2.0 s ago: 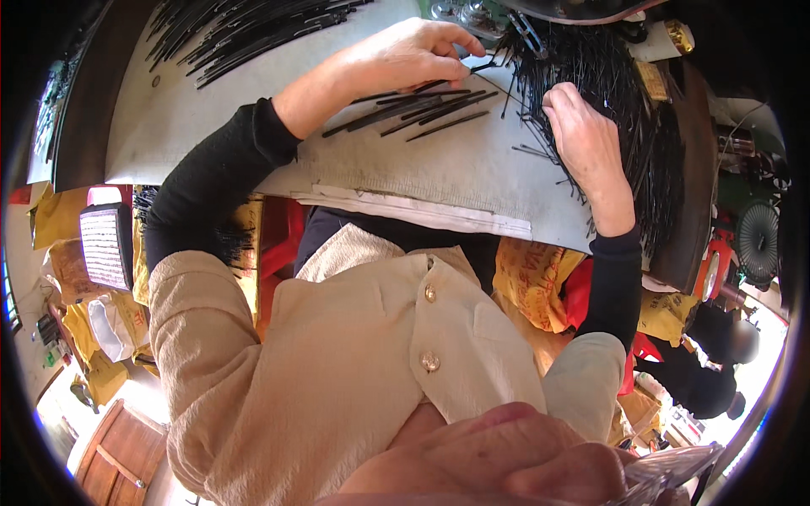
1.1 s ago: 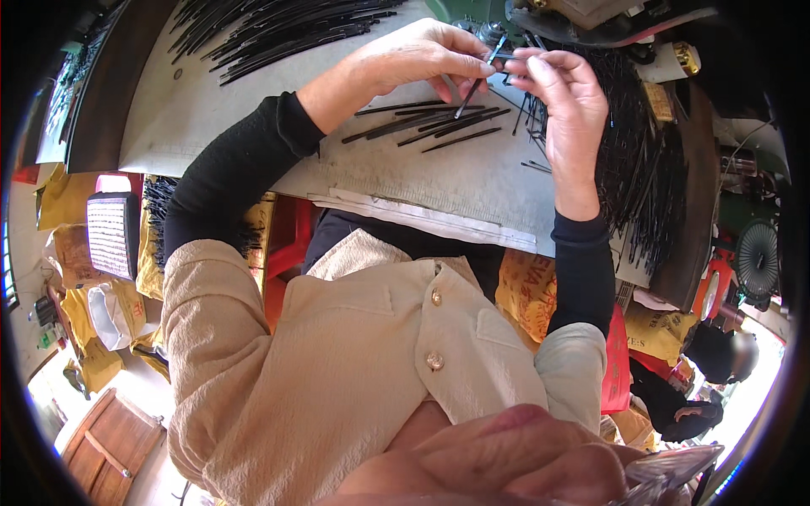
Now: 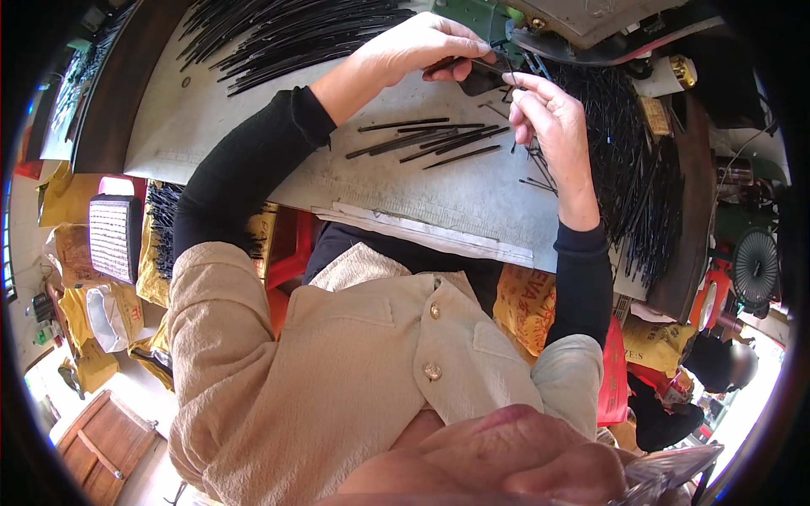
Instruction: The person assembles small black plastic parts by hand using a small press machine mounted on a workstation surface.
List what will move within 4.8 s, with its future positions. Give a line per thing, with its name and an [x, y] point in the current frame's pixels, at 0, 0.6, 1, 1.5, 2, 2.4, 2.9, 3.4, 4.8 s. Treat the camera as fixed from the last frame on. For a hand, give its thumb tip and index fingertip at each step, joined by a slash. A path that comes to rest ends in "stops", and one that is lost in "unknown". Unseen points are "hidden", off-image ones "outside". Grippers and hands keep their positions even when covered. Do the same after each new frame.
short black channel strip: [458, 61] [475, 61] [496, 71] [487, 91] [478, 111] [483, 108] [483, 114] [488, 119] [514, 148]
long black channel rib: hidden hidden hidden hidden hidden [303, 78] [364, 70] [410, 95] [427, 100]
left hand: [488, 48]/[490, 62] [490, 47]/[493, 61] [500, 56]/[502, 73] [478, 97]/[469, 95] [325, 43]/[321, 41] [345, 33]/[348, 22] [402, 31]/[405, 16] [464, 53]/[468, 43] [487, 62]/[483, 56]
right hand: [522, 96]/[506, 82] [531, 88]/[517, 74] [556, 84]/[540, 68] [547, 85]/[526, 78] [522, 69]/[504, 67] [516, 66]/[497, 64] [510, 68]/[492, 64] [510, 70]/[492, 72] [503, 91]/[485, 90]

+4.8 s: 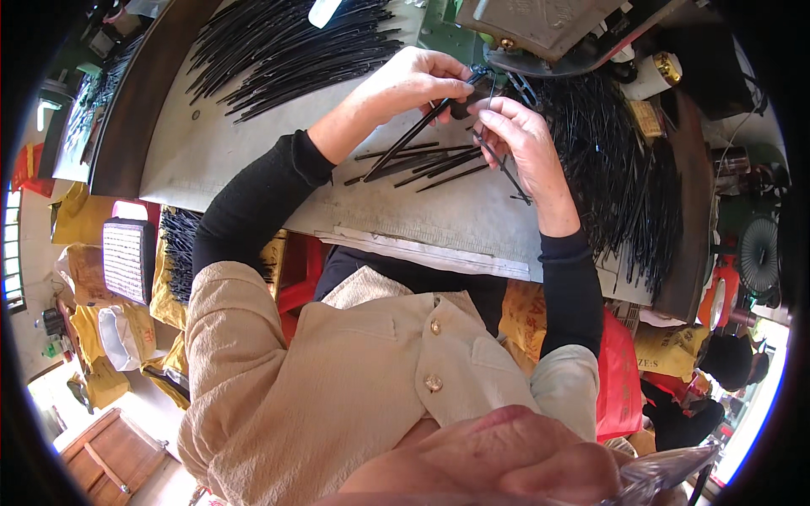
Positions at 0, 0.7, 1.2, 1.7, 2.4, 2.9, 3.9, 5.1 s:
short black channel strip: [502, 167] [497, 161] [498, 160] [480, 153] [498, 116] hidden hidden hidden
long black channel rib: [418, 128] [413, 121] [408, 115] [406, 112] [440, 109] [454, 91] [466, 66] [492, 152]
left hand: [470, 86]/[468, 80] [463, 83]/[463, 79] [461, 81]/[461, 82] [464, 83]/[464, 85] [467, 106]/[458, 116] [466, 87]/[450, 95] [461, 61]/[445, 69] [329, 87]/[337, 82]
right hand: [487, 113]/[471, 114] [480, 107]/[464, 110] [480, 107]/[463, 109] [464, 123]/[448, 128] [510, 102]/[495, 100] [525, 94]/[507, 90] [541, 84]/[526, 77] [482, 135]/[476, 123]

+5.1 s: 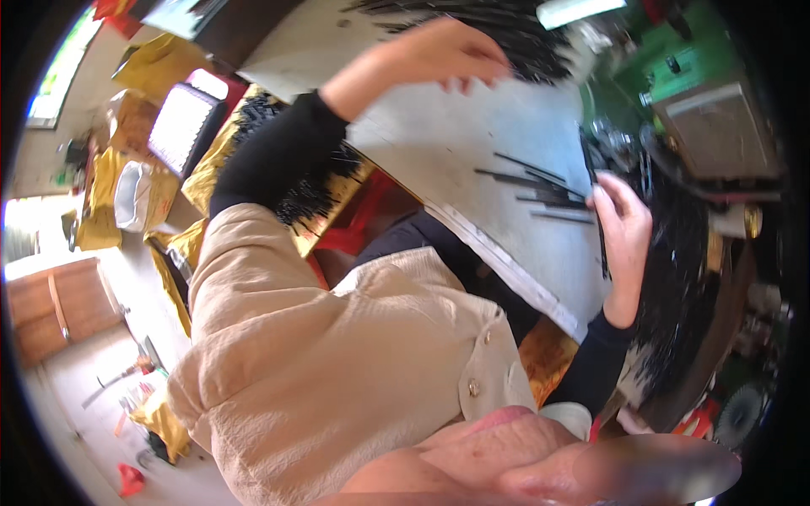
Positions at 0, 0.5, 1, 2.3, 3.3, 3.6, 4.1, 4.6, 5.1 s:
bundle of thin black rods: hidden hidden hidden [252, 194] [244, 203] stops
left hand: [499, 75]/[502, 74] [343, 35]/[347, 42] [218, 166]/[219, 176] [241, 185]/[252, 185] [236, 184]/[241, 185] [237, 188]/[243, 187] [234, 191]/[242, 184] [228, 191]/[233, 193] [236, 185]/[241, 188]

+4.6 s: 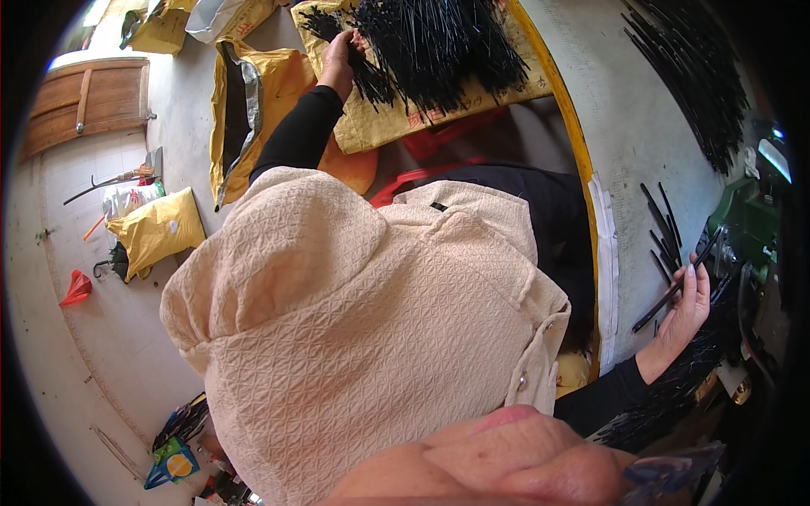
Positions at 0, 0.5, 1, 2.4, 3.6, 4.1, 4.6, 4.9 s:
bundle of thin black rods: [353, 56] [361, 54] [336, 49] [656, 19] [687, 140] [671, 166] [667, 174] [673, 178]
left hand: [349, 32]/[353, 36] [363, 30]/[365, 36] [343, 18]/[338, 28] unknown

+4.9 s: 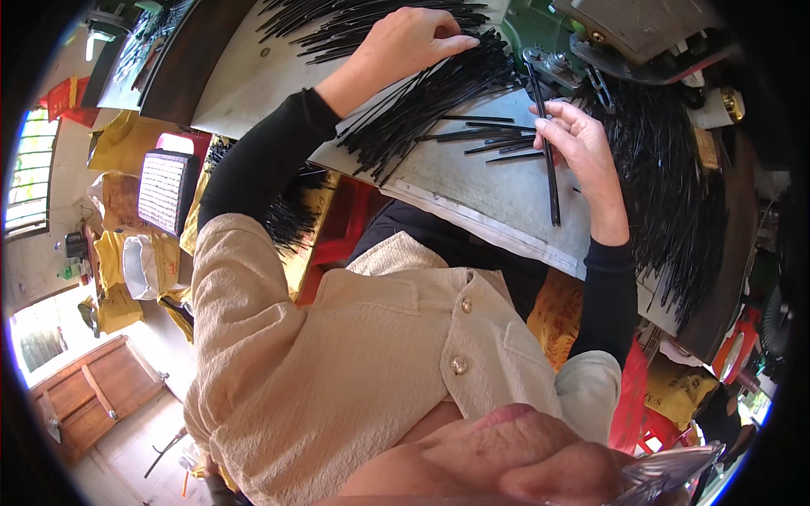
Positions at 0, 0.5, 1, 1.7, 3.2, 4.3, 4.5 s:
long black channel rib: [547, 145] [529, 155] [522, 136] [525, 134] [553, 144] [561, 138] [563, 137]
left hand: [469, 46]/[448, 33] [446, 43]/[429, 45] [430, 30]/[421, 37] [431, 1]/[432, 11] [531, 49]/[541, 42] [553, 56]/[563, 53] [555, 55]/[564, 51]
right hand: [540, 120]/[530, 112] [522, 121]/[516, 105] [522, 115]/[510, 109] [525, 113]/[514, 103] [552, 114]/[544, 100] [568, 101]/[556, 90] [568, 99]/[558, 89]

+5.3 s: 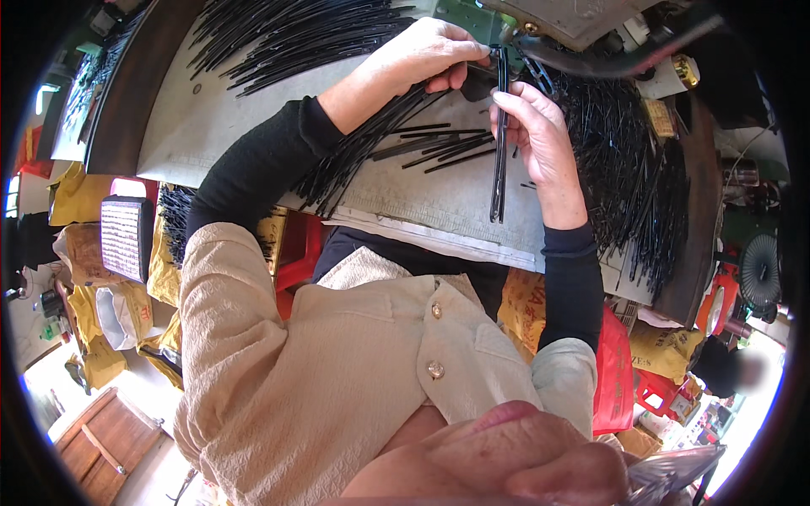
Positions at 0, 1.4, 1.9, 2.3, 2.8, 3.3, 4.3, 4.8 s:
long black channel rib: [501, 134] [485, 127] [489, 128] [496, 150] hidden hidden hidden hidden
thin black rod: [478, 58] [438, 114] [444, 113] [483, 155] hidden hidden hidden hidden
thin black wire link: hidden hidden hidden hidden hidden hidden [548, 132] [504, 119]
left hand: [486, 54]/[482, 67] [493, 56]/[476, 83] [498, 56]/[484, 80] [487, 53]/[468, 76] [460, 118]/[452, 104] [451, 125]/[444, 118] [466, 130]/[461, 122] [472, 116]/[472, 108]
right hand: [502, 93]/[497, 97] [492, 78]/[489, 79] [502, 75]/[491, 81] [498, 97]/[481, 112] [678, 193]/[679, 188] [595, 167]/[601, 171] [555, 137]/[549, 127] [525, 128]/[517, 120]

